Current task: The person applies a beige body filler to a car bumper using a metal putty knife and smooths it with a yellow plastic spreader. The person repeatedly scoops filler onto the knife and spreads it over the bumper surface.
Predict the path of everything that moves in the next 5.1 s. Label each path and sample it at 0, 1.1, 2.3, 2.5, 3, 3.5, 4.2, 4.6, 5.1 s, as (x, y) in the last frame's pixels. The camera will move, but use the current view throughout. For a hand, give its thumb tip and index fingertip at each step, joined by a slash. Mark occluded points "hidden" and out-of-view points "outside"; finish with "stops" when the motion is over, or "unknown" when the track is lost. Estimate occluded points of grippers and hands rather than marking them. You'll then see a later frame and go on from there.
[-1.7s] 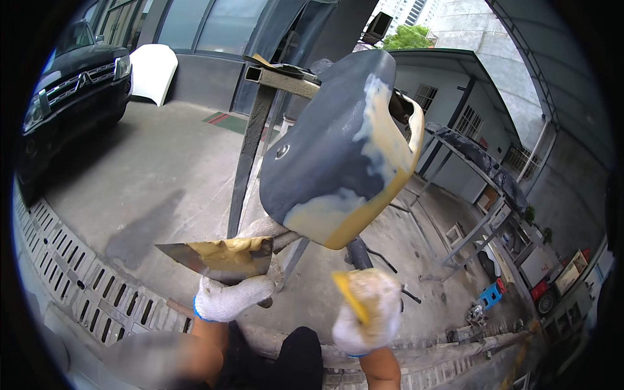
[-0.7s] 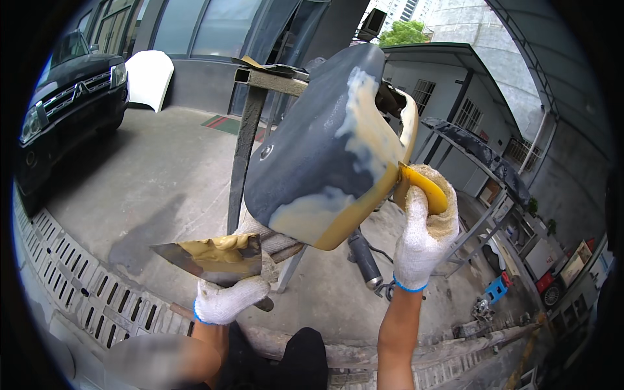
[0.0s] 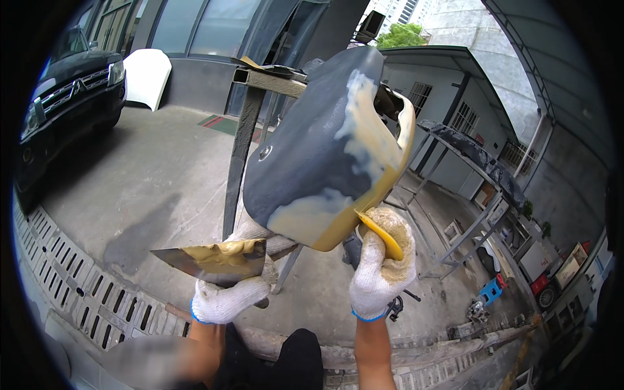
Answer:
metal putty knife: (221, 261) (201, 248) (221, 248) (217, 236) (269, 320) (274, 330) (284, 334) (292, 333) (295, 335)
yellow plastic spreader: (380, 234) (427, 193) (337, 253) (293, 273) (356, 311) (344, 332) (365, 323) (354, 333) (357, 331)
left hand: (260, 283)/(251, 263) (242, 282)/(221, 233) (256, 272)/(253, 256) (249, 268)/(243, 240) (281, 349)/(281, 334) (292, 356)/(286, 353) (300, 361)/(296, 363) (301, 363)/(300, 365) (303, 369)/(301, 372)
right hand: (371, 232)/(378, 215) (423, 194)/(432, 173) (339, 254)/(338, 240) (307, 278)/(302, 263) (367, 324)/(368, 291) (333, 339)/(332, 320) (377, 336)/(375, 312) (349, 338)/(349, 320) (356, 333)/(348, 320)

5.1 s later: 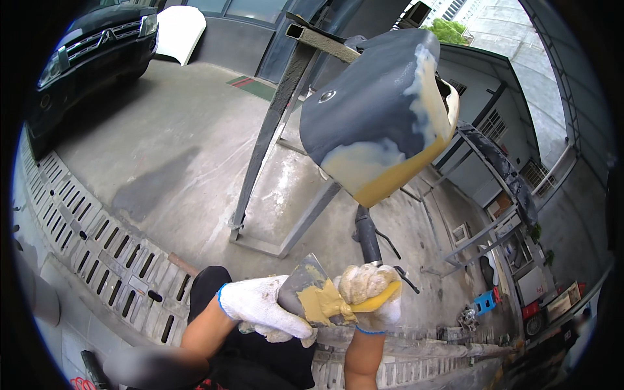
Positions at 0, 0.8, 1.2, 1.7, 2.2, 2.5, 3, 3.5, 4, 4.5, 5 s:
metal putty knife: (311, 294) (316, 270) (318, 269) (319, 269) (317, 265) (317, 266) (317, 275) (222, 241) (240, 153) (259, 159) (253, 156)
yellow plastic spreader: (375, 299) (358, 279) (354, 277) (350, 276) (340, 275) (339, 277) (365, 282) (437, 235) (470, 157) (466, 149) (461, 139)
left hand: (314, 332)/(310, 336) (320, 295)/(315, 273) (319, 294)/(310, 269) (318, 292)/(307, 264) (315, 289)/(306, 261) (314, 288)/(309, 261) (322, 297)/(314, 269) (260, 270)/(259, 215) (260, 183)/(274, 153) (278, 190)/(289, 167) (278, 187)/(295, 175)
right hand: (375, 301)/(369, 286) (349, 283)/(360, 272) (343, 280)/(354, 269) (339, 279)/(348, 269) (331, 278)/(338, 268) (331, 280)/(337, 271) (363, 286)/(366, 267) (441, 241)/(444, 216) (469, 157)/(474, 137) (462, 150)/(467, 134) (459, 141)/(462, 122)

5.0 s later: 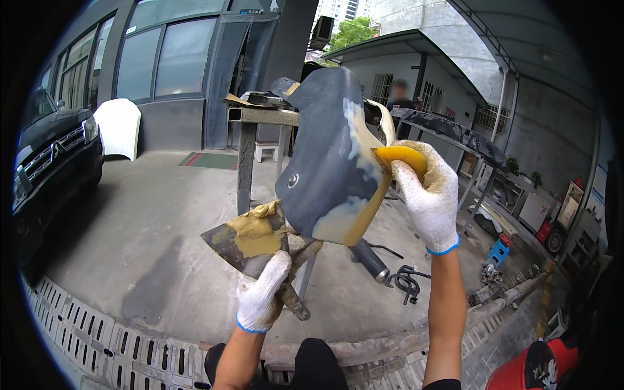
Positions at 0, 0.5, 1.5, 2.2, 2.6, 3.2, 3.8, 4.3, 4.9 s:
metal putty knife: (252, 242) (255, 239) (251, 240) (236, 210) (240, 209) (245, 208) (197, 223) (207, 222) (235, 213)
yellow plastic spreader: (400, 161) (396, 167) (306, 283) (402, 157) (391, 148) (382, 178) (274, 282) (413, 160) (380, 132)
left hand: (282, 258)/(288, 242) (284, 258)/(294, 247) (274, 263)/(272, 244) (250, 230)/(261, 210) (253, 228)/(264, 210) (255, 229)/(267, 212) (210, 238)/(233, 213) (222, 242)/(245, 229) (246, 225)/(267, 205)
right hand: (399, 163)/(396, 147) (394, 172)/(393, 154) (327, 293)/(315, 276) (400, 158)/(399, 140) (390, 150)/(389, 131) (376, 182)/(380, 161) (302, 291)/(283, 275) (408, 156)/(413, 138) (377, 132)/(377, 114)

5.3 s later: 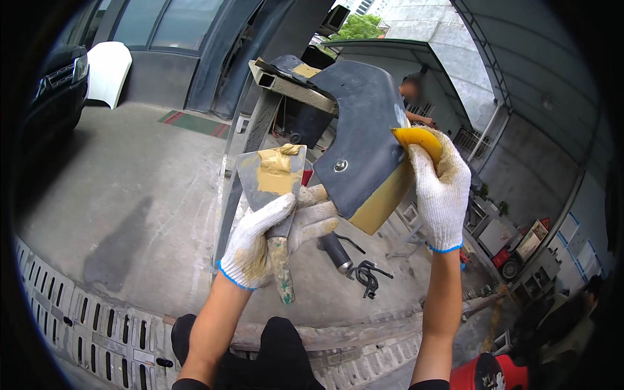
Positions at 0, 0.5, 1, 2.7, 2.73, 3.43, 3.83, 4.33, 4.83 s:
metal putty knife: (273, 179) (275, 180) (190, 201) (238, 287) (238, 287) (288, 325) (298, 327) (305, 328) (306, 330)
yellow plastic spreader: (417, 142) (389, 169) (298, 266) (391, 211) (387, 215) (351, 307) (350, 321) (356, 322) (362, 319)
left hand: (289, 197)/(304, 177) (287, 199)/(303, 176) (209, 219)/(229, 198) (251, 305)/(258, 309) (251, 306)/(258, 309) (302, 344)/(295, 343) (314, 345)/(306, 339) (320, 348)/(312, 342) (317, 351)/(310, 342)
right hand: (414, 148)/(417, 130) (388, 180)/(392, 159) (318, 272)/(312, 250) (386, 216)/(393, 204) (382, 220)/(390, 207) (360, 315)/(355, 291) (345, 327)/(342, 312) (354, 327)/(353, 314) (365, 323)/(362, 309)

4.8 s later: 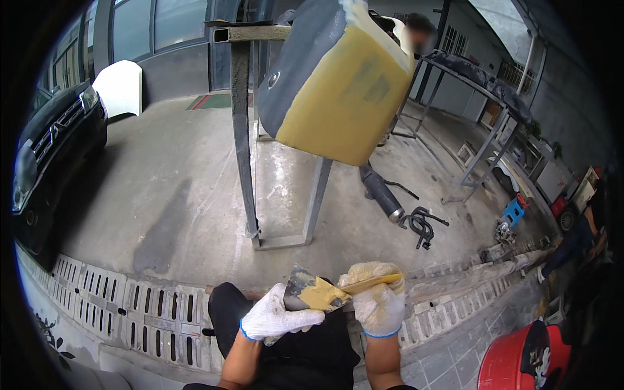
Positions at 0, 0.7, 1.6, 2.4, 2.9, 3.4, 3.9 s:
metal putty knife: (311, 293) (318, 292) (295, 268) (295, 271) (265, 261) (256, 264) (294, 272)
yellow plastic spreader: (373, 284) (363, 292) (359, 277) (332, 273) (323, 290) (356, 279) (338, 265)
left hand: (322, 320)/(318, 309) (329, 313)/(325, 307) (311, 290)/(314, 292) (306, 288)/(308, 294) (299, 280)/(295, 270) (287, 276)/(282, 272) (310, 299)/(309, 278)
right hand: (377, 289)/(375, 270) (357, 300)/(354, 283) (364, 280)/(366, 268) (325, 278)/(329, 265) (321, 293)/(318, 276) (361, 278)/(362, 261) (336, 269)/(339, 252)

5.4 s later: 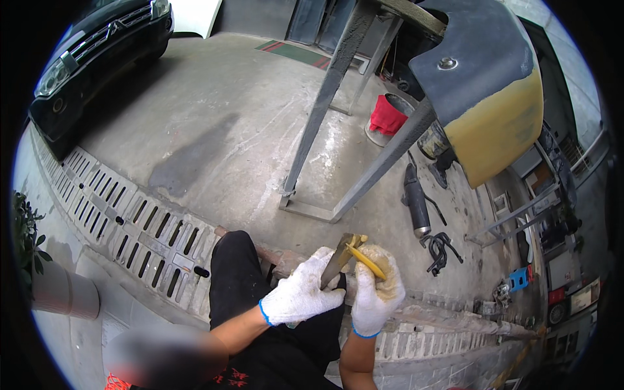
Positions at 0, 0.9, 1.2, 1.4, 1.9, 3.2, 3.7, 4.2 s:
metal putty knife: (339, 257) (342, 256) (313, 247) (308, 241) (312, 191) (307, 141) (306, 143) (315, 133)
yellow plastic spreader: (366, 261) (377, 267) (459, 272) (545, 222) (558, 152) (545, 140) (504, 170) (392, 207)
left hand: (342, 291)/(340, 261) (344, 295)/(345, 262) (327, 281)/(326, 274) (321, 277)/(320, 267) (354, 241)/(368, 194) (363, 201)/(341, 152) (356, 212)/(340, 150) (366, 197)/(350, 145)
right hand: (357, 267)/(365, 254) (375, 272)/(377, 254) (461, 277)/(466, 258) (544, 223)/(553, 203) (558, 150)/(559, 133) (541, 140)/(546, 126) (503, 172)/(513, 159) (403, 228)/(407, 208)

